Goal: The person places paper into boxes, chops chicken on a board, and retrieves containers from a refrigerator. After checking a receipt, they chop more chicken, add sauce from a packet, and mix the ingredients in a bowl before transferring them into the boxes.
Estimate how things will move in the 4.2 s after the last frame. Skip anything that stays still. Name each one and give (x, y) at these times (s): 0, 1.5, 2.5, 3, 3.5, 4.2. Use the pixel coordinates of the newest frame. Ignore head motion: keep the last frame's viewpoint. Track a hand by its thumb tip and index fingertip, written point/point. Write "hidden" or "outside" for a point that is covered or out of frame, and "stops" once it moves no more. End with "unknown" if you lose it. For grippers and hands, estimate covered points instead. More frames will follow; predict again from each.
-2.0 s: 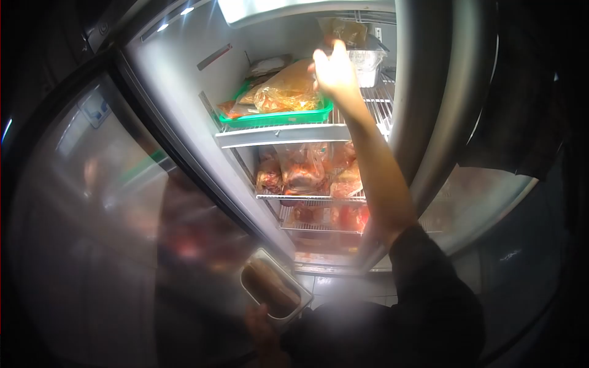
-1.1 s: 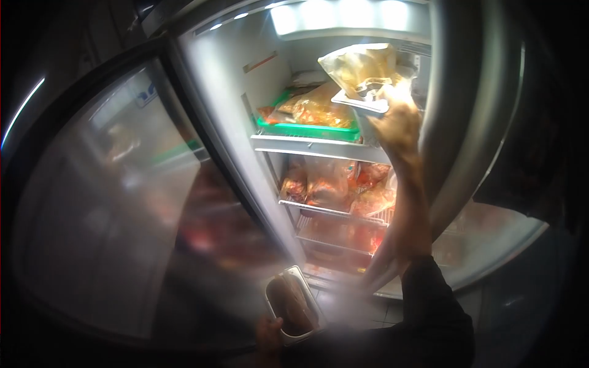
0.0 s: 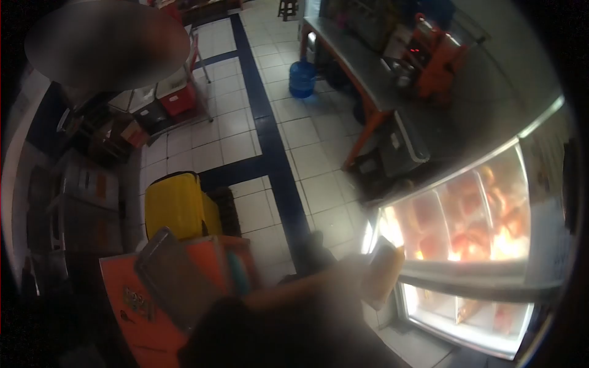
steel pan of brown sauce with spatula: (382, 274) outside (161, 9) (137, 21) (129, 29) (129, 32)
steel pan with dark sauce: hidden hidden (196, 2) (140, 17) (113, 36) (105, 48)
labelled plastic sauce packet: hidden hidden (200, 5) (139, 19) (112, 37) (104, 48)
left hand: (368, 270)/(373, 266) (222, 3)/(223, 4) (164, 14)/(163, 16) (142, 30)/(141, 31) (143, 37)/(142, 38) (148, 36)/(147, 38)
right hand: (381, 316)/(392, 317) (273, 35)/(277, 33) (202, 10)/(203, 10) (146, 22)/(145, 21) (118, 42)/(115, 43) (110, 56)/(108, 57)

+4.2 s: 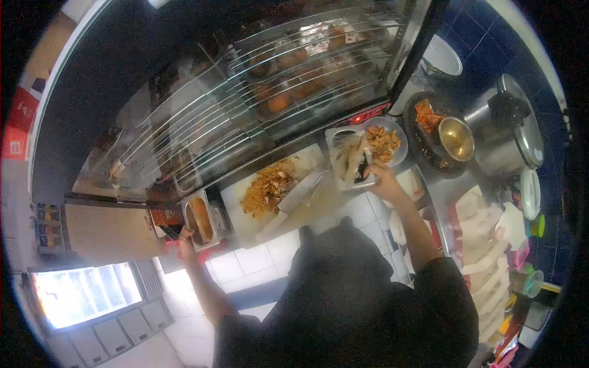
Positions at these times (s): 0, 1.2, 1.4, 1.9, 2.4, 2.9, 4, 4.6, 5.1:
steel pan with dark sauce: (351, 159) (334, 160) stops
red cloth: (175, 245) (184, 255) (196, 259) stops
left hand: (190, 229)/(193, 222) (191, 264)/(194, 264) (163, 272)/(163, 266) unknown
right hand: (364, 186)/(367, 174) (213, 274)/(211, 268) (226, 282)/(234, 275) outside outside outside (206, 8)/outside outside (198, 1)/outside

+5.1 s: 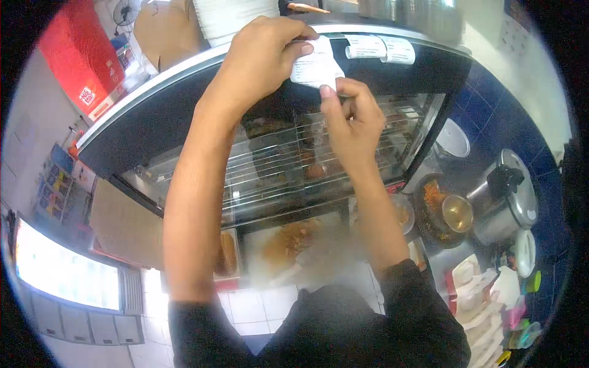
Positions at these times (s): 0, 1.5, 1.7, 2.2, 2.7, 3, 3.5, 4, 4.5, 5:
long white paper receipt: (317, 64) (311, 91) (309, 89) (309, 85) hidden hidden hidden (315, 79) stops
left hand: (308, 42)/(309, 34) (309, 47)/(311, 33) (309, 47)/(312, 33) (318, 56)/(322, 37) (299, 228)/(290, 222) (293, 270)/(285, 262) (299, 275)/(291, 268) (315, 268)/(313, 265) (325, 284)/(327, 276) (325, 283)/(326, 279)
right hand: (321, 91)/(332, 86) (331, 139)/(332, 119) (329, 137)/(330, 118) (325, 128)/(329, 111) (336, 255)/(334, 253) (326, 250)/(331, 248) (334, 260)/(335, 257) (323, 261)/(310, 258) (342, 250)/(324, 249) (327, 240)/(313, 237)

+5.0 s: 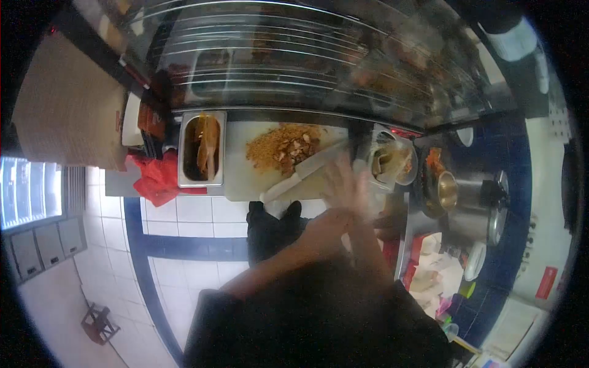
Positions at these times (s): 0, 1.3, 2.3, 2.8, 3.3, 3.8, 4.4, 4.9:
labelled plastic sauce packet: (393, 161) (391, 158) (380, 148) (325, 161) (308, 159) (350, 163) (373, 158) (361, 158)
clear plastic bowl: (408, 164) (408, 164) (408, 164) (408, 164) (399, 163) (443, 174) (460, 190) (411, 166)
left hand: (344, 222)/(346, 216) (350, 192)/(351, 177) (382, 156)/(376, 158) (330, 169)/(321, 157) (315, 176)/(307, 159) (366, 177)/(353, 162) (381, 179)/(383, 158) (374, 176)/(367, 161)
right hand: (358, 167)/(333, 154) (404, 164)/(403, 161) (412, 180)/(407, 177) (407, 200)/(404, 196) (398, 183)/(402, 176) (442, 191)/(438, 189) (453, 201)/(452, 189) (410, 188)/(416, 179)

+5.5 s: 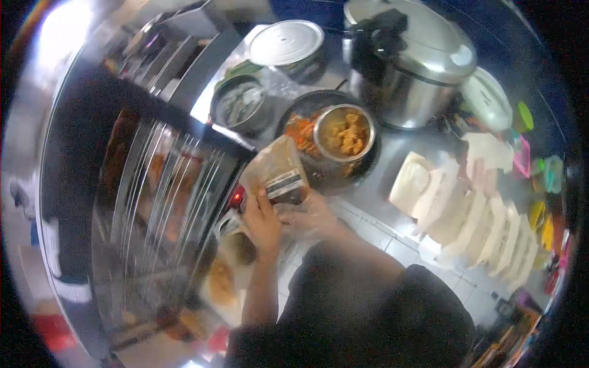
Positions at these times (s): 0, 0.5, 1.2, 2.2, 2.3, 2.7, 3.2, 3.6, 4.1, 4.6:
labelled plastic sauce packet: (277, 175) (316, 145) (317, 136) (332, 127) (334, 128) (328, 129) (314, 133) (324, 126) (324, 136) (322, 137)
left hand: (262, 188)/(264, 188) (306, 133)/(300, 142) (330, 122)/(324, 132) (341, 125)/(341, 127) (344, 130)/(344, 130) (339, 128)/(340, 131) (329, 128)/(329, 134) (336, 123)/(336, 128) (335, 135)/(333, 139) (335, 136)/(335, 137)
right hand: (282, 213)/(278, 187) (329, 150)/(319, 145) (331, 128)/(315, 128) (346, 114)/(331, 112) (349, 119)/(333, 119) (348, 116)/(332, 117) (335, 121)/(319, 116) (351, 112)/(332, 108) (358, 120)/(338, 120) (348, 120)/(335, 118)

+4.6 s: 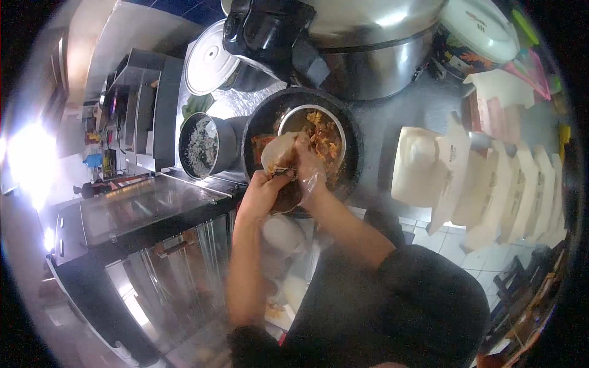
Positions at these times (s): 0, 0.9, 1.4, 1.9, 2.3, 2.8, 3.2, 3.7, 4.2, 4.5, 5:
labelled plastic sauce packet: (283, 166) (282, 166) (241, 246) (219, 300) (252, 292) stops
round steel mixing bowl: (314, 140) (314, 140) (314, 140) (314, 140) (314, 140) (312, 140) (336, 224) (343, 282) (341, 265) (340, 268) (340, 270)
left hand: (289, 171)/(294, 167) (280, 168)/(283, 169) (228, 258)/(229, 250) (215, 314)/(210, 307) (247, 310)/(240, 307) (275, 331)/(273, 329) (299, 299)/(292, 290) (324, 292)/(316, 280) (323, 284)/(316, 274) (324, 289)/(315, 279) (324, 290)/(315, 277)
right hand: (302, 137)/(287, 139) (288, 165)/(286, 151) (310, 201)/(305, 176) (308, 202)/(311, 181) (295, 224)/(298, 213) (332, 144)/(339, 144) (364, 228)/(368, 212) (364, 300)/(372, 280) (366, 269)/(369, 254) (368, 271)/(369, 256) (367, 271)/(370, 250)

